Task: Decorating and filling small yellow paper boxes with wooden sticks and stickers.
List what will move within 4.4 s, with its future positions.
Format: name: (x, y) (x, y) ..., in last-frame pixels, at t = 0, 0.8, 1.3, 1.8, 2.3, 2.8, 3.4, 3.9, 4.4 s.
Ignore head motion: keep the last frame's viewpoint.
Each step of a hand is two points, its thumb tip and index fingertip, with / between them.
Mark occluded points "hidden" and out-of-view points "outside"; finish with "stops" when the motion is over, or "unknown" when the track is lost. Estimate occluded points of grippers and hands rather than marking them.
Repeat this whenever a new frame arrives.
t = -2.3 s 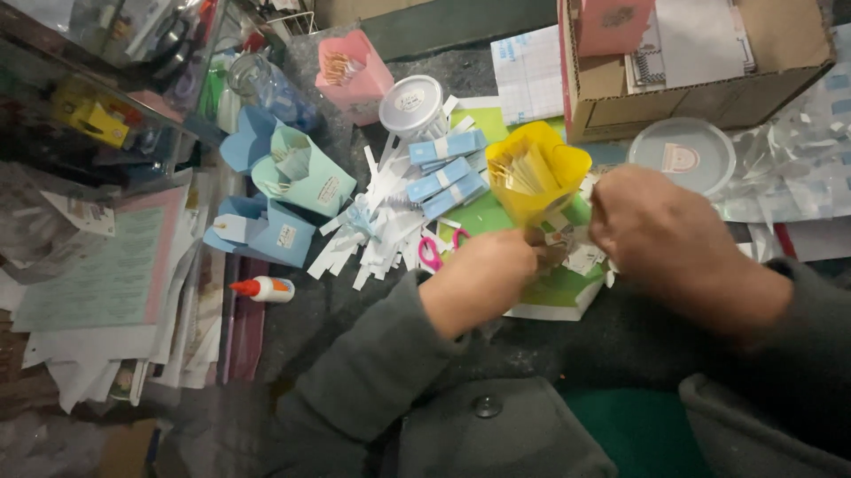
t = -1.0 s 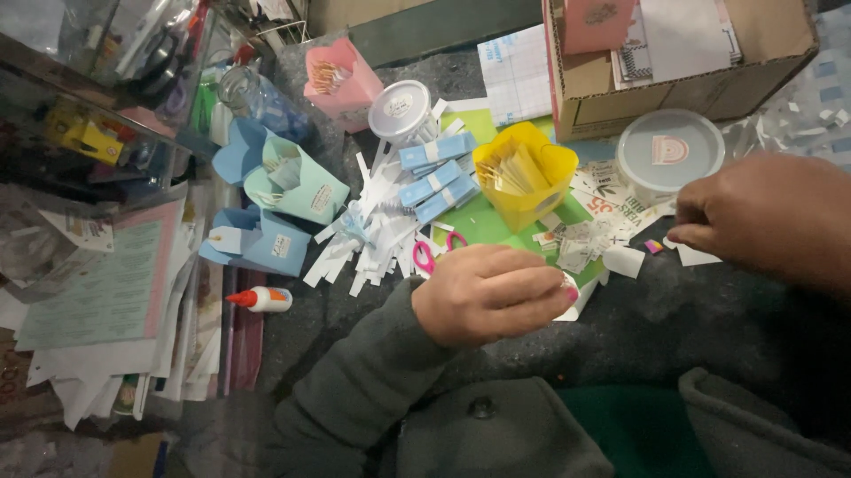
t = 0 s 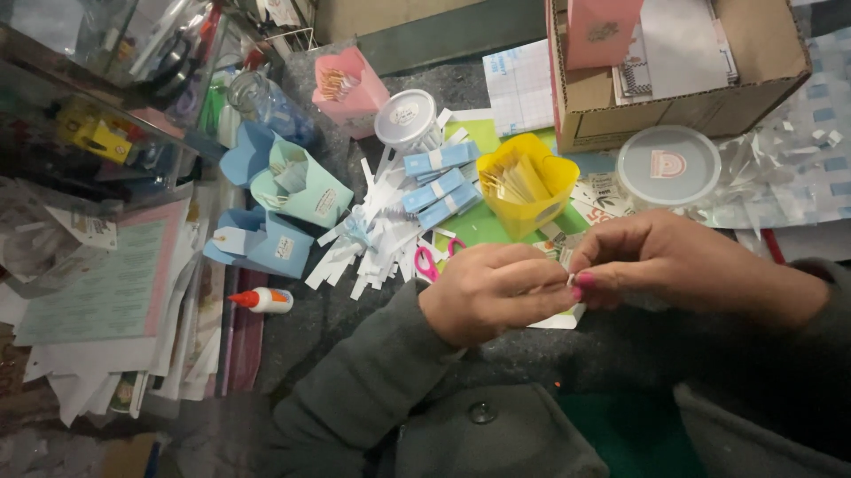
yellow paper box with wooden sticks: (527, 186) (527, 186) (527, 186) (527, 186) (527, 186) (527, 186) (538, 189) (544, 197) (563, 176)
left hand: (549, 306)/(573, 298) (562, 276)/(550, 266) (558, 277)/(556, 265) (559, 277)/(553, 264) (563, 271)/(560, 261) (543, 281)/(536, 276) (514, 303)/(504, 300) (522, 305)/(513, 297) (491, 245)/(488, 236)
right hand: (581, 279)/(574, 281) (576, 268)/(563, 264) (577, 273)/(567, 267) (576, 261)/(571, 266) (586, 267)/(569, 256) (587, 257)/(580, 240) (585, 224)/(584, 200) (598, 225)/(601, 208) (624, 201)/(627, 189)

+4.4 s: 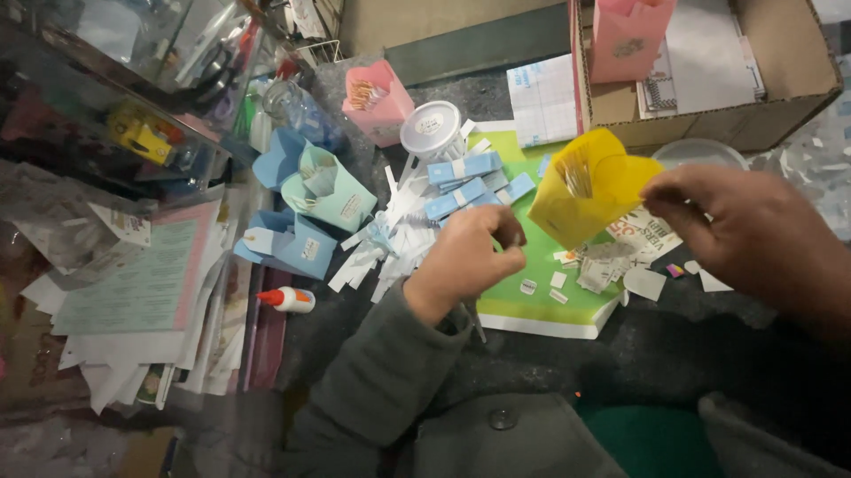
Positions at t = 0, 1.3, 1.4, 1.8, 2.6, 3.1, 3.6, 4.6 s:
yellow paper box with wooden sticks: (592, 187) (605, 190) (605, 190) (594, 197) (562, 196) stops
left hand: (517, 252)/(514, 243) (540, 232)/(541, 194) (542, 226)/(554, 180) (549, 235)/(560, 213) (544, 240)/(551, 208) (529, 231)/(542, 205) (532, 237)/(545, 210) (571, 309)/(564, 300)
right hand: (653, 214)/(657, 202) (668, 289)/(684, 294) (647, 293)/(677, 300) (651, 287)/(665, 278) (653, 301)/(671, 279) (636, 293)/(665, 281) (648, 280)/(656, 276) (643, 281)/(625, 256)

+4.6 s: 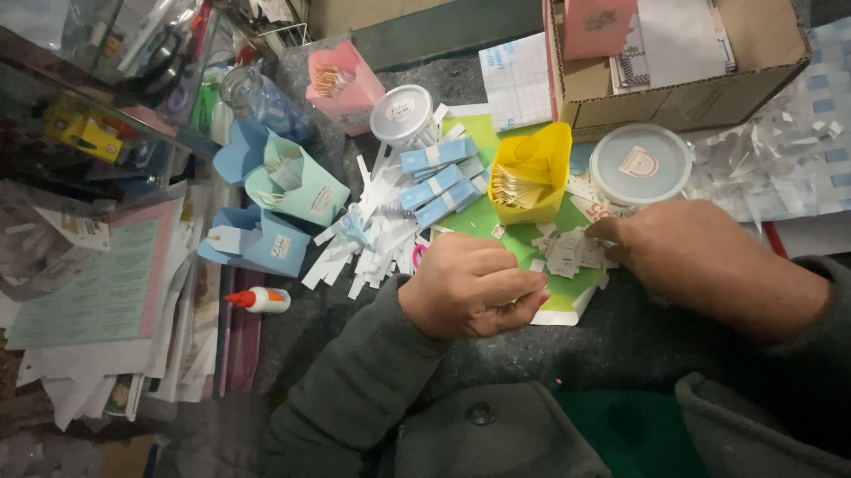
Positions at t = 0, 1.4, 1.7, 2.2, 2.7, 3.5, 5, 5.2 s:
left hand: (544, 294)/(535, 285) (561, 271)/(575, 254) (564, 266)/(570, 259) (557, 267)/(572, 268) stops
right hand: (618, 260)/(599, 234) (578, 273)/(563, 247) (586, 271)/(569, 247) (587, 275)/(571, 252) stops

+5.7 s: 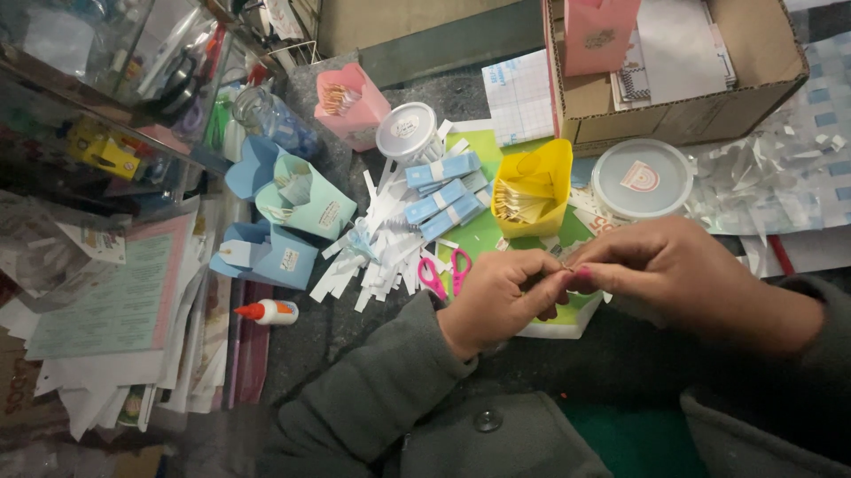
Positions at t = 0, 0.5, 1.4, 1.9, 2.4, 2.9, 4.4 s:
left hand: (564, 282)/(569, 287) (565, 287)/(569, 290) (569, 295)/(568, 303) (570, 298)/(573, 303) (567, 297)/(574, 300) (563, 295)/(571, 305) (565, 286)/(573, 296)
right hand: (580, 279)/(570, 275) (590, 280)/(574, 285) (584, 288)/(574, 293) (583, 287)/(576, 289) (593, 290)/(583, 294) (592, 293)/(579, 298) (581, 296)/(579, 284)

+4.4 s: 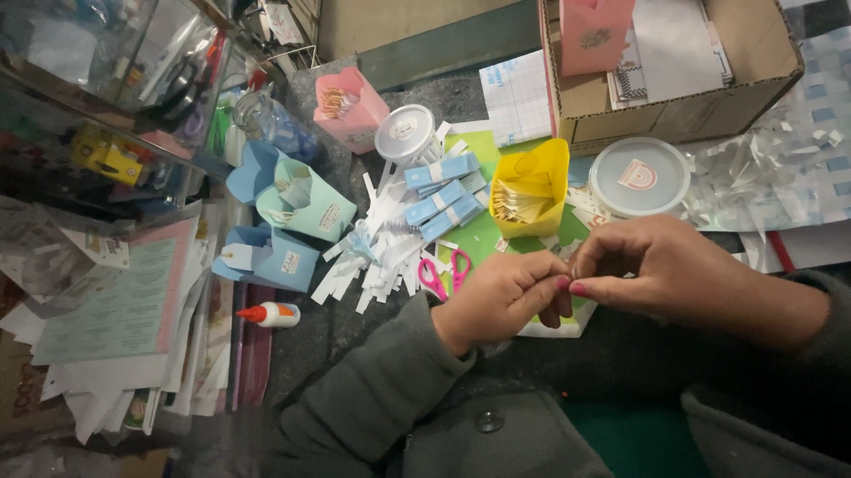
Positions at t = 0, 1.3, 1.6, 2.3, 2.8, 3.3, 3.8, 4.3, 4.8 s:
yellow paper box with wooden sticks: (529, 190) (529, 190) (529, 190) (529, 190) (529, 190) (513, 178) (532, 202) stops
small white printed sticker: (570, 279) (574, 281) (606, 265) (578, 263) (585, 242) (568, 229) (560, 236) stops
left hand: (563, 284)/(570, 294) (565, 291)/(560, 309) (551, 278)/(557, 293) (547, 272)/(556, 294) (527, 258)/(527, 252) (517, 227)/(512, 220) (528, 227)/(524, 225) (538, 232)/(530, 234) (551, 236)/(535, 233)
right hand: (579, 294)/(577, 282) (580, 293)/(583, 284) (620, 275)/(618, 272) (608, 307)/(568, 275) (597, 249)/(600, 251) (598, 235)/(579, 242) (577, 240)/(573, 250) (575, 235)/(567, 247) (572, 230)/(565, 247)

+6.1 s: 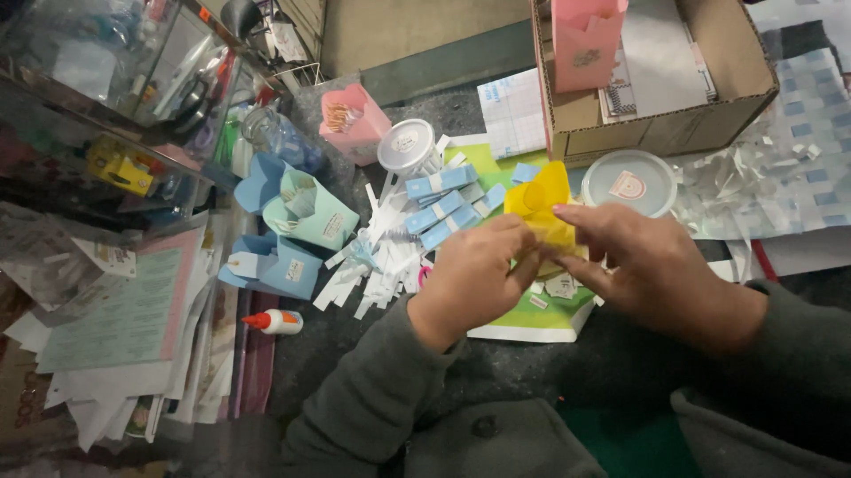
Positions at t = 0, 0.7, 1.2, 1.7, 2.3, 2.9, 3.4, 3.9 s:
yellow paper box with wooden sticks: (541, 212) (566, 226) (572, 227) (567, 220) (571, 217) (576, 216) (576, 212) (566, 230)
left hand: (539, 255)/(532, 252) (563, 283)/(529, 194) (560, 289)/(544, 201) (559, 275)/(536, 202) (563, 279)/(538, 201) (557, 278)/(543, 202) (554, 283)/(529, 185) (534, 280)/(549, 204)
right hand: (561, 269)/(561, 214) (572, 279)/(573, 262) (615, 290)/(607, 265) (610, 278)/(604, 258) (612, 274)/(612, 257) (613, 275)/(627, 259) (605, 276)/(608, 253) (636, 259)/(622, 238)

